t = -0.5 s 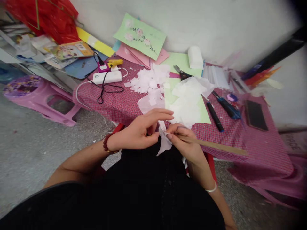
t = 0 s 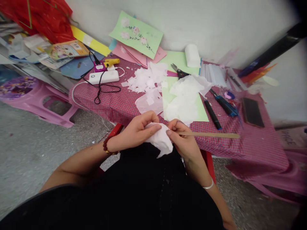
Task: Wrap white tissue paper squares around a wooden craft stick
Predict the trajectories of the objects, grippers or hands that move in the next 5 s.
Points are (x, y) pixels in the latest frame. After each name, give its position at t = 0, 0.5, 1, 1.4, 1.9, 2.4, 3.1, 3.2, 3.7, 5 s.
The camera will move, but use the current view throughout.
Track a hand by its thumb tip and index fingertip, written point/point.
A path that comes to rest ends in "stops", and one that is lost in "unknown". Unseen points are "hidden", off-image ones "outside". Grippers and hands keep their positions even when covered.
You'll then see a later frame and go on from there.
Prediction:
white tissue paper sheet: (161, 138) (154, 140) (154, 135) (163, 129) (152, 139) (153, 143) (156, 140) (154, 142) (153, 139) (150, 141)
long wooden craft stick: (206, 134) (211, 137) (209, 143) (212, 145) (210, 146) (205, 149) (204, 148) (204, 148) (206, 149) (201, 147)
left hand: (162, 128)/(157, 128) (163, 136)/(160, 136) (159, 131)/(159, 132) (160, 135)/(161, 141) (163, 131)/(163, 130) (163, 130)/(163, 138) (158, 134)/(164, 136) (159, 134)/(162, 136) (159, 130)/(159, 133) (157, 132)/(157, 134)
right hand: (167, 130)/(169, 132) (171, 133)/(180, 132) (169, 131)/(171, 133) (170, 130)/(171, 132) (169, 130)/(171, 135) (168, 134)/(172, 137) (169, 134)/(169, 135) (168, 134)/(169, 135) (169, 134)/(171, 131) (164, 133)/(167, 136)

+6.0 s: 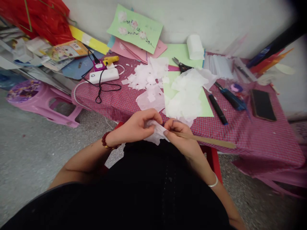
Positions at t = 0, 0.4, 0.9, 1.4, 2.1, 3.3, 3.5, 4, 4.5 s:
white tissue paper sheet: (156, 132) (164, 121) (162, 125) (160, 122) (160, 116) (161, 117) (160, 120) (164, 118) (182, 117)
long wooden craft stick: (204, 139) (206, 127) (199, 124) (197, 122) (201, 133) (193, 138) (192, 139) (213, 128) (233, 103)
left hand: (153, 125)/(160, 124) (163, 106)/(164, 107) (167, 120)/(165, 116) (165, 118)/(163, 114) (165, 125)/(168, 122) (166, 120)/(164, 124) (166, 119)/(163, 124) (163, 117)/(188, 91) (182, 100)/(182, 100)
right hand: (164, 131)/(167, 133) (172, 116)/(175, 120) (166, 119)/(168, 119) (175, 115)/(170, 117) (168, 125)/(170, 127) unknown

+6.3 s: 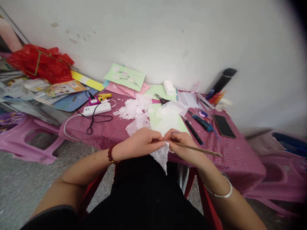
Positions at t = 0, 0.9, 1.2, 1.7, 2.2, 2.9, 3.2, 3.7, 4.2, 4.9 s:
white tissue paper sheet: (162, 155) (158, 149) (161, 156) (157, 160) (155, 162) (149, 152) (156, 167) (160, 160) (165, 164) (161, 156)
long wooden craft stick: (196, 149) (199, 152) (196, 152) (199, 142) (197, 150) (205, 151) (199, 162) (198, 172) (204, 162) (199, 161)
left hand: (164, 144)/(156, 148) (160, 149)/(155, 148) (162, 152)/(159, 147) (160, 142)/(158, 147) (161, 145)/(156, 149) (156, 144)/(156, 145) (157, 147)/(157, 147) (159, 157)/(163, 145) (162, 157)/(164, 157) (161, 154)/(162, 156)
right hand: (166, 141)/(165, 145) (165, 141)/(166, 145) (165, 142)/(165, 146) (168, 140)/(169, 141) (163, 146)/(167, 152) (168, 143)/(174, 150) (168, 149)/(169, 154) (170, 147)/(164, 147) (168, 144)/(160, 141) (162, 152)/(165, 156)

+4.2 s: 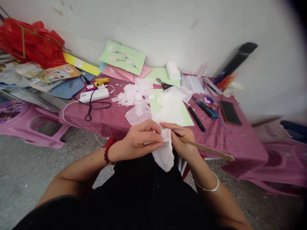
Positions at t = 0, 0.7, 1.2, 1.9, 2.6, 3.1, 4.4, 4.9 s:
white tissue paper sheet: (164, 150) (160, 142) (153, 147) (161, 152) (159, 149) (161, 148) (159, 155) (159, 153)
long wooden craft stick: (206, 149) (201, 147) (184, 160) (203, 144) (202, 163) (201, 155) (207, 147) (211, 147)
left hand: (161, 143)/(163, 143) (160, 141)/(161, 142) (158, 136)/(157, 139) (159, 141)/(157, 142) (158, 141)/(156, 143) (161, 143)/(162, 142) (161, 144)/(160, 140) (164, 141)/(160, 140)
right hand: (169, 130)/(160, 127) (162, 138)/(165, 142) (159, 145)/(161, 143) (162, 142)/(167, 146) (165, 140)/(162, 142) (164, 138)/(163, 141) (162, 143)/(166, 144) (166, 139)/(172, 144)

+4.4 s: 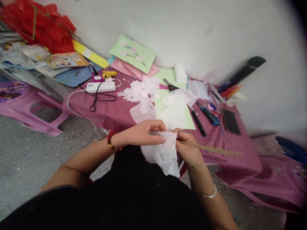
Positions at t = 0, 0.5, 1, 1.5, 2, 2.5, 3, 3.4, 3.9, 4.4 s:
white tissue paper sheet: (163, 152) (164, 150) (168, 154) (166, 156) (168, 156) (174, 153) (172, 150) (168, 150) (178, 143) (162, 132)
long wooden craft stick: (211, 149) (214, 150) (224, 138) (219, 142) (219, 145) (221, 143) (219, 142) (215, 140) (219, 140) (191, 174)
left hand: (166, 141)/(165, 138) (171, 139)/(166, 138) (174, 141)/(170, 143) (177, 141)/(169, 145) (175, 150)/(169, 147) (170, 146)/(167, 141) (171, 147)/(166, 143) (169, 138)/(167, 137) (161, 135)/(162, 128) (162, 125)/(163, 131)
right hand: (166, 141)/(170, 143) (170, 137)/(175, 144) (176, 141)/(174, 142) (175, 140)/(176, 144) (175, 137)/(176, 142) (179, 131)/(180, 138) (177, 130)/(180, 136) (176, 134)/(173, 135) (184, 131)/(184, 132) (172, 145)/(162, 142)

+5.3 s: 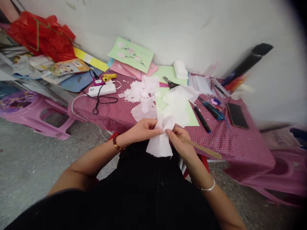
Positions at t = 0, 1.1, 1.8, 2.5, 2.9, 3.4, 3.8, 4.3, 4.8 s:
white tissue paper sheet: (161, 137) (161, 122) (167, 129) (167, 129) (168, 130) (168, 128) (164, 129) (171, 122) (169, 124)
long wooden craft stick: (201, 148) (181, 162) (203, 149) (198, 140) (191, 146) (205, 147) (199, 154) (212, 147) (216, 147)
left hand: (166, 133)/(165, 134) (163, 127)/(161, 132) (167, 131)/(167, 132) (164, 132)/(164, 134) (162, 134)/(161, 138) (165, 132)/(162, 134) (166, 128)/(168, 132) (160, 130)/(159, 131) (159, 137)/(163, 130)
right hand: (166, 130)/(168, 137) (165, 133)/(164, 135) (167, 129)/(166, 125) (166, 129)/(168, 136) (166, 130)/(163, 133) (169, 127)/(169, 132) (165, 129)/(163, 126) (173, 127)/(172, 131) (173, 127)/(173, 131)

